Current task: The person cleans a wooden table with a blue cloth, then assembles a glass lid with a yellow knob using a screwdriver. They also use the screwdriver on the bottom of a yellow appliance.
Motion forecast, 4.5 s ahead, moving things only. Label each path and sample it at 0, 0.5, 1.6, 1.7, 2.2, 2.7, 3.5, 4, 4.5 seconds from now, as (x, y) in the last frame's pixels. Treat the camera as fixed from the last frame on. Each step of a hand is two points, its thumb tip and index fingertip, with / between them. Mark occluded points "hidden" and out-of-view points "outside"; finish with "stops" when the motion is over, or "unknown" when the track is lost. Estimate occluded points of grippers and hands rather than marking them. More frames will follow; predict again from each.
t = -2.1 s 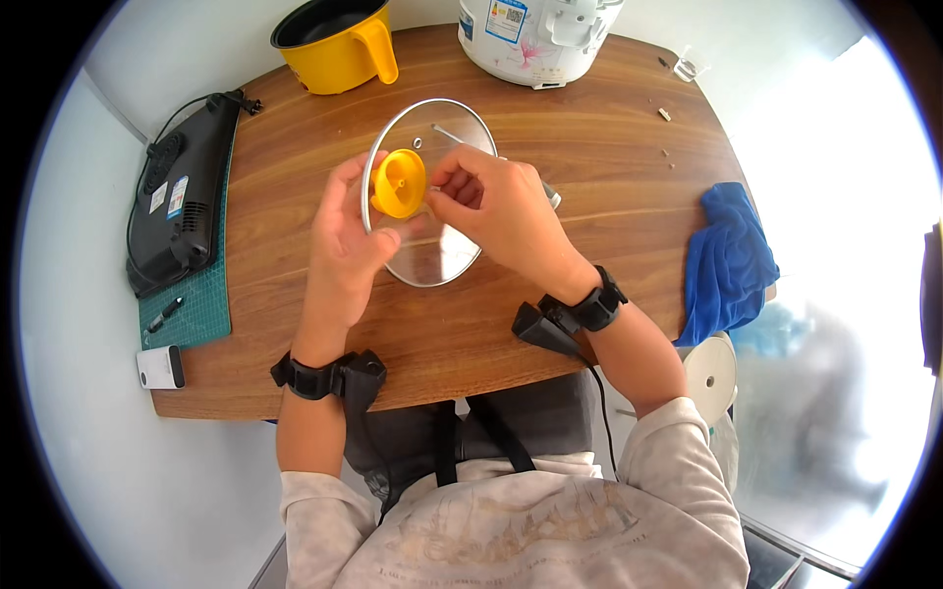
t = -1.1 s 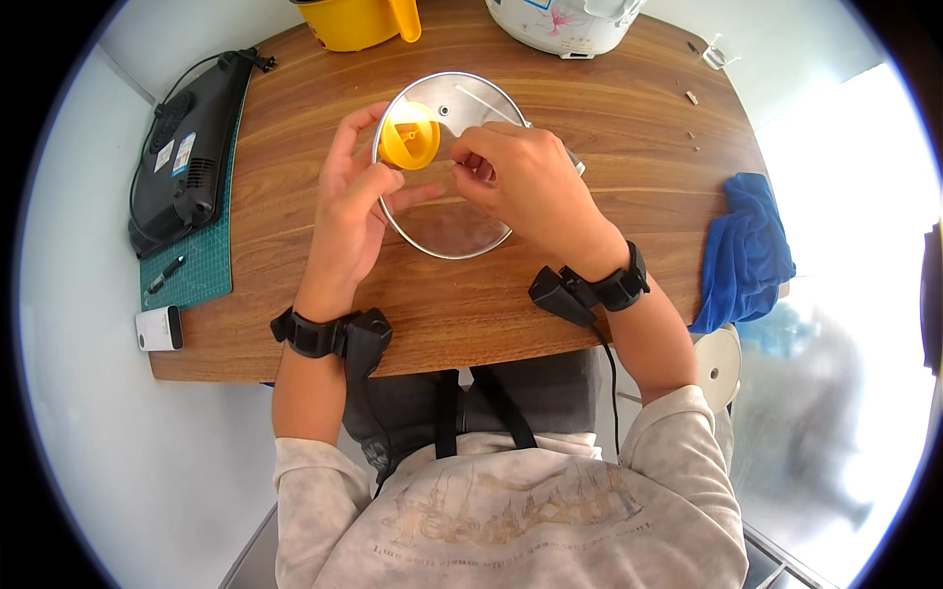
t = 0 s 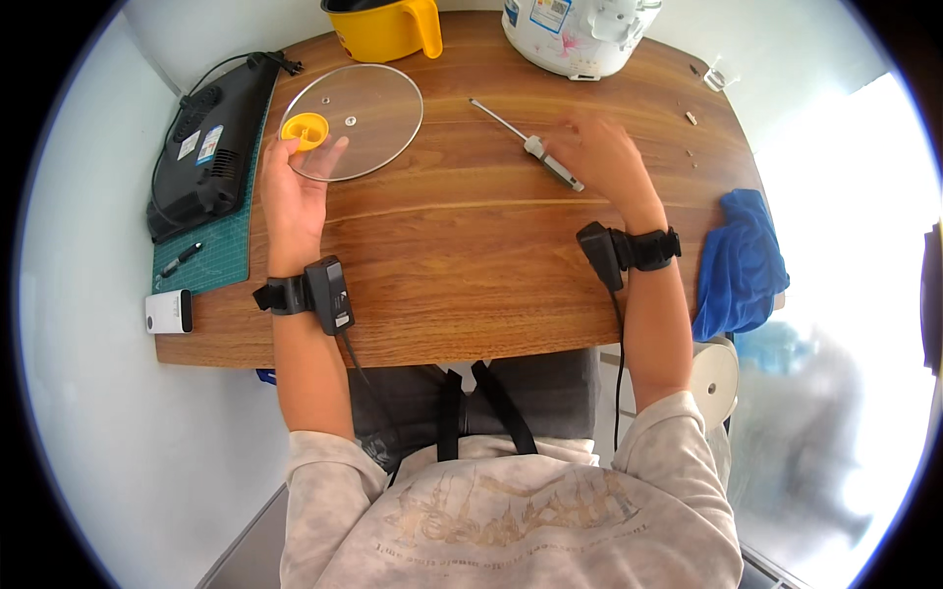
round glass lid with metal rim: (351, 122) (346, 130) (364, 120) (354, 118) (333, 131) (207, 212) (207, 246) (216, 271) (223, 262)
yellow lid knob: (305, 131) (304, 140) (313, 120) (302, 123) (283, 147) (167, 243) (173, 276) (186, 303) (193, 295)
gray and white screwdriver: (539, 152) (535, 146) hidden hidden (526, 141) (313, 192) (271, 225) stops
left hand: (297, 139)/(299, 125) (297, 139)/(293, 133) (301, 121)/(301, 110) (289, 125)/(289, 115) (269, 147)/(273, 137) (158, 249)/(166, 233) (166, 280)/(169, 270) (180, 306)/(179, 297) (194, 293)/(187, 286)
right hand: (553, 145)/(563, 127) (548, 165)/(549, 139) (419, 119)/(416, 98) (448, 114)/(448, 94) (522, 151)/(527, 138) (302, 199)/(318, 190) (262, 219)/(276, 213) (276, 224)/(285, 213) (406, 203)/(404, 169)

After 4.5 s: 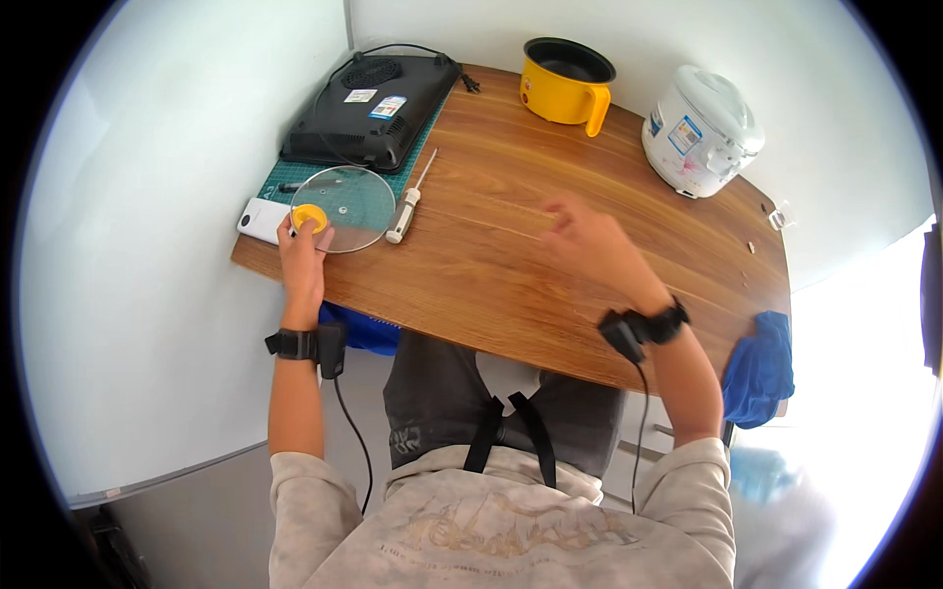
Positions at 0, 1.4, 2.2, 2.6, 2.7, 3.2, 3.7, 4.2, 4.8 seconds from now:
blue cloth: (757, 370) (721, 360) (669, 289) (657, 288) (681, 285) (683, 275) (638, 264) (587, 233) (558, 210)
left hand: (311, 218)/(300, 210) (369, 252)/(365, 236) (411, 243)/(416, 217) (409, 245)/(417, 219) (410, 246)/(417, 221) (407, 247)/(419, 219) (410, 250)/(421, 219) stops
right hand: (551, 235)/(554, 210) (700, 352)/(727, 344) (647, 221)/(665, 202) (671, 221)/(673, 218) (713, 219)/(712, 221) (692, 211)/(707, 214) (609, 198)/(630, 175) (539, 176)/(553, 146) (515, 196)/(492, 175)

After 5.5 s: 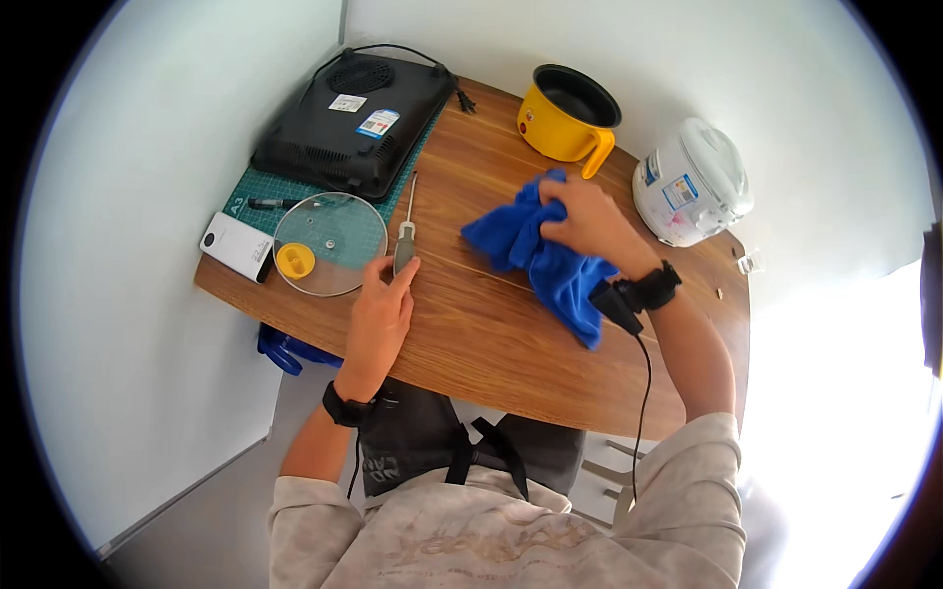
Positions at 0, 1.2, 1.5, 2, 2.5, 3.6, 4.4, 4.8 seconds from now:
gray and white screwdriver: (407, 233) (431, 252) (433, 256) (383, 220) (387, 222) (397, 227) (406, 239) (396, 239)
blue cloth: (547, 255) (539, 261) (568, 277) (481, 194) (514, 299) (639, 352) (704, 480) (755, 423)
left hand: (406, 292)/(416, 261) (402, 292)/(417, 272) (402, 290)/(415, 274) (377, 271)/(359, 249) (371, 270)/(350, 240) (373, 269)/(357, 238) (373, 273)/(363, 243) (365, 269)/(356, 241)
right hand: (546, 225)/(546, 201) (529, 269)/(528, 248) (581, 271)/(583, 259) (476, 176)/(482, 136) (496, 337)/(480, 302) (662, 364)/(664, 316) (715, 484)/(717, 468) (773, 424)/(785, 411)

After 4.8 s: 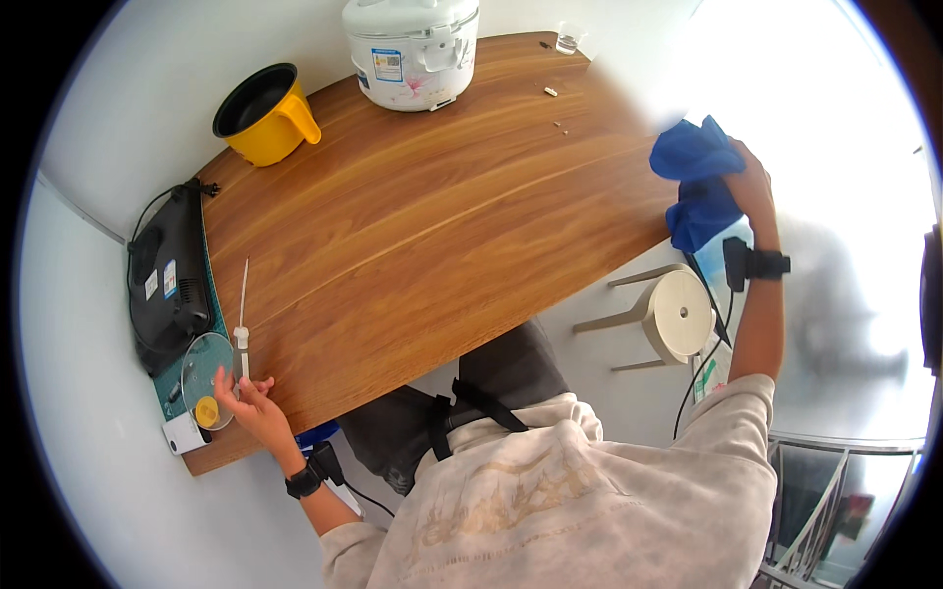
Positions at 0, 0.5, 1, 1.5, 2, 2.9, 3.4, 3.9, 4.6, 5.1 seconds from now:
blue cloth: (700, 177) (653, 165) (699, 172) (379, 181) (367, 147) (538, 237) (754, 238) (648, 177) (696, 172) (699, 142)
left hand: (239, 379)/(222, 366) (239, 381)/(223, 372) (243, 381)/(229, 373) (247, 378)/(234, 370) (249, 382)/(240, 375) (246, 376)/(238, 368) (245, 377)/(239, 370) stops
right hand: (720, 164)/(722, 141) (669, 154)/(669, 141) (707, 164)/(705, 153) (401, 172)/(379, 128) (358, 148)/(373, 122) (573, 243)/(583, 214) (771, 230)/(780, 207) (669, 174)/(661, 143) (697, 167)/(702, 154) (730, 136)/(726, 122)

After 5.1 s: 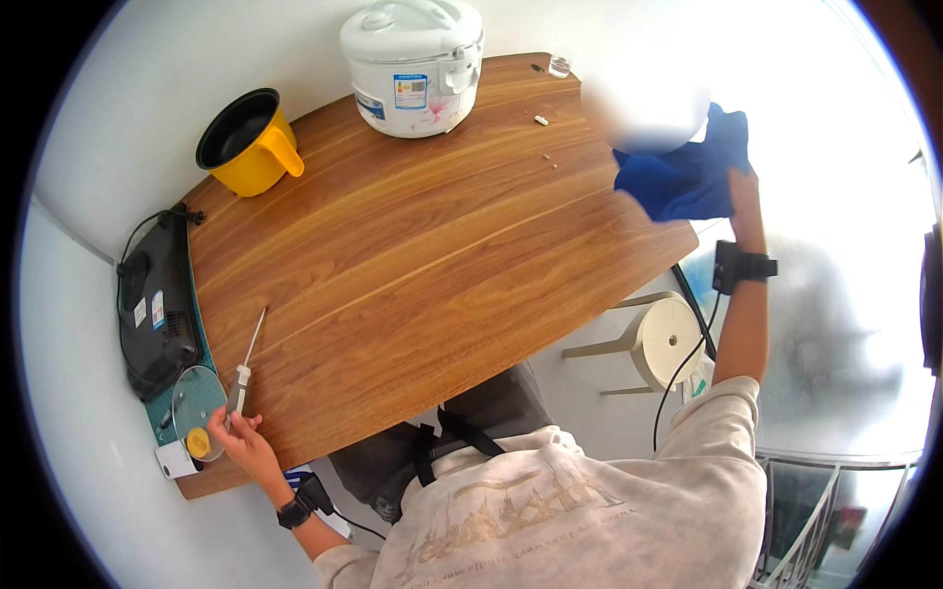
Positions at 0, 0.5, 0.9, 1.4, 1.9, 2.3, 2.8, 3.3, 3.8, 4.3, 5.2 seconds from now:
round glass lid with metal rim: (199, 412) (199, 412) (199, 412) (199, 412) (199, 412) (199, 412) (199, 412) (204, 419) (236, 357) (330, 221) (331, 258)
yellow lid knob: (197, 442) (197, 442) (197, 442) (197, 442) (197, 442) (197, 442) (197, 442) (202, 445) (215, 384) (288, 232) (292, 247)
gray and white screwdriver: (243, 374) (249, 369) (252, 366) (284, 359) (420, 325) (598, 216) (604, 210) (603, 210) (599, 215) stops
blue cloth: (690, 172) (640, 206) (634, 200) (644, 213) stops
left hand: (231, 413)/(226, 408) (239, 408)/(231, 400) (249, 403)/(234, 392) (273, 394)/(258, 374) (348, 376)/(332, 345) (238, 435)/(236, 423) (212, 469)/(217, 456) (215, 451)/(215, 444) (229, 404)/(229, 386) (289, 257)/(303, 244) (271, 254)/(321, 247)
right hand: (722, 168)/(718, 152) (640, 240)/(646, 190) (623, 229)/(625, 176) (447, 303)/(435, 277) (456, 330)/(450, 322) (609, 230)/(611, 229) (615, 223)/(618, 221) (621, 226)/(624, 220) (554, 221)/(554, 215) (373, 196)/(367, 189) (371, 230)/(365, 222)

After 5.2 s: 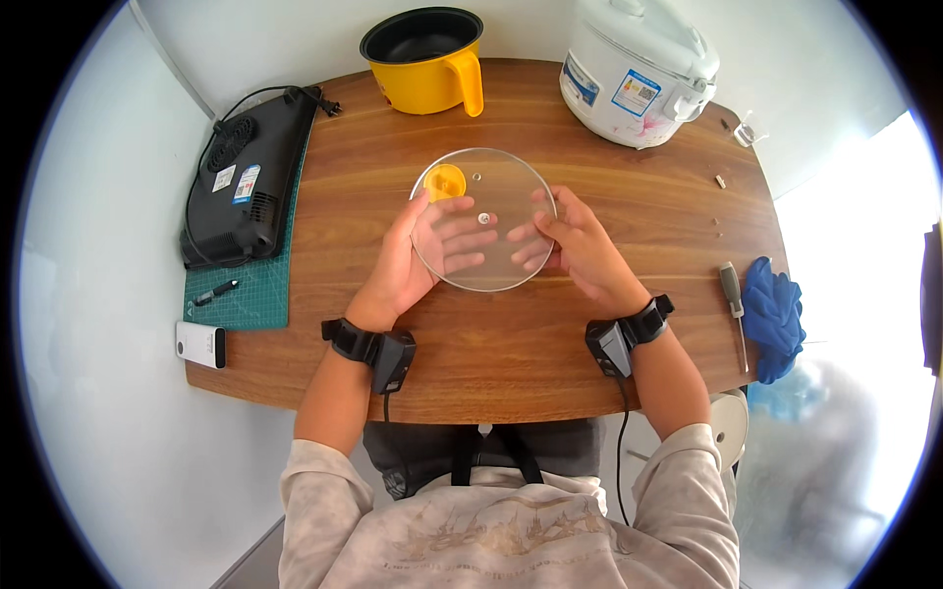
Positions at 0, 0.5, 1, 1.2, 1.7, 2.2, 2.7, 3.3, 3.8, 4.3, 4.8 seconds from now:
round glass lid with metal rim: (483, 219) (488, 222) (502, 240) (494, 231) (518, 237) (515, 260) (513, 269) stops
yellow lid knob: (445, 183) (445, 183) (445, 183) (445, 183) (445, 183) (445, 183) (445, 183) (445, 183) (445, 183) (435, 183) (500, 220)
small metal screw: hidden hidden (503, 241) (518, 224) (679, 162) (662, 175) hidden hidden hidden hidden (564, 223)
left hand: (420, 185)/(476, 202) (434, 197)/(476, 203) (455, 211)/(494, 218) (456, 217)/(485, 210) (467, 255)/(501, 214) (466, 273)/(525, 252) (478, 310)/(527, 281) (463, 328)/(521, 292) (467, 331)/(516, 296) (443, 184)/(440, 155) (482, 195)/(510, 189)
right hand: (541, 213)/(533, 199) (546, 210)/(552, 186) (514, 246)/(513, 239) (524, 230)/(525, 221) (680, 169)/(677, 162) (662, 181)/(659, 176) (629, 192)/(627, 190) (596, 206)/(592, 206) (579, 218)/(576, 216) (583, 218)/(578, 215) (575, 229)/(574, 219)

